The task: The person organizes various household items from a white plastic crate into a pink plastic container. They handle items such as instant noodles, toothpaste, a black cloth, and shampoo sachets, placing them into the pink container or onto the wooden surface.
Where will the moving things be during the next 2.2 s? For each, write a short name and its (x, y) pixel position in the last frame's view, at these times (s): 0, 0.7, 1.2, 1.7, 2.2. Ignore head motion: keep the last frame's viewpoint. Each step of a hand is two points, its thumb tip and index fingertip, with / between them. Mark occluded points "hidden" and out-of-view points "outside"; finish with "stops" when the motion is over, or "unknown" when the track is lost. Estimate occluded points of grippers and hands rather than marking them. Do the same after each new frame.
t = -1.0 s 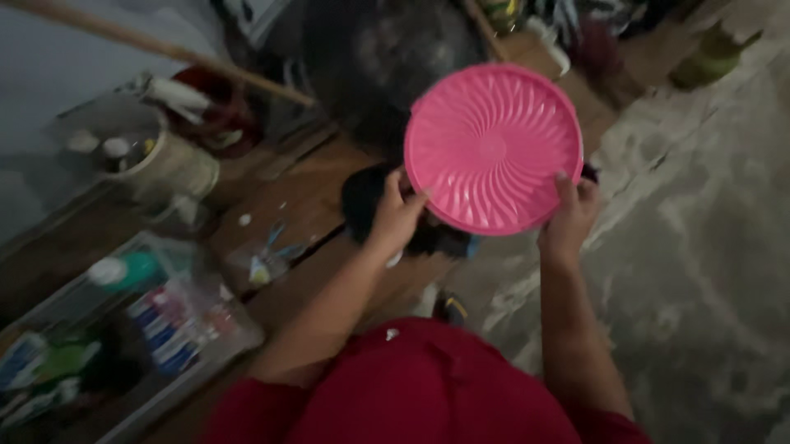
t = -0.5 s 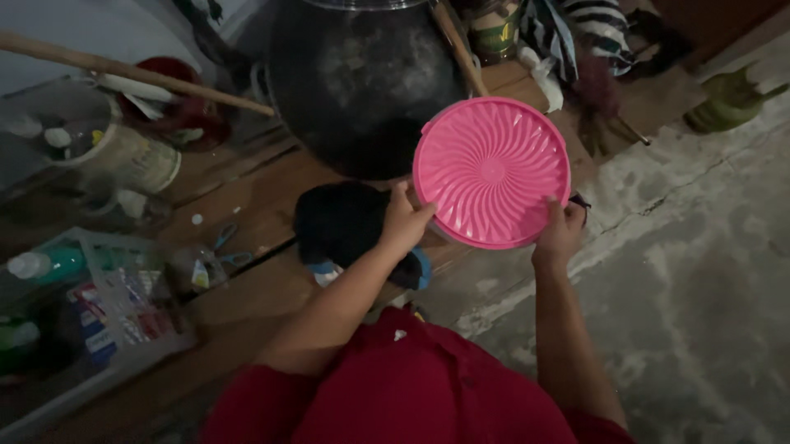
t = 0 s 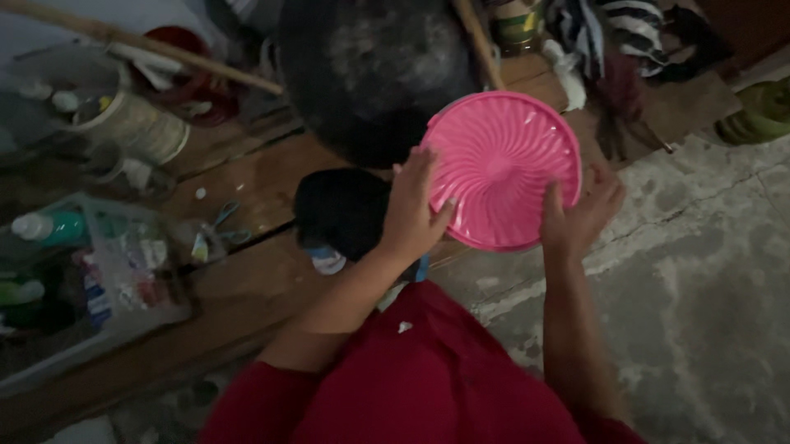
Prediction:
translucent plastic container with pink lid: (499, 173) (474, 156) (474, 156) (474, 156) hidden
left hand: (452, 200)/(433, 153) (171, 278)/(115, 252) (20, 361)/outside outside outside
right hand: (554, 182)/(594, 164) (190, 260)/(169, 228) (56, 341)/(18, 306) (6, 319)/outside outside

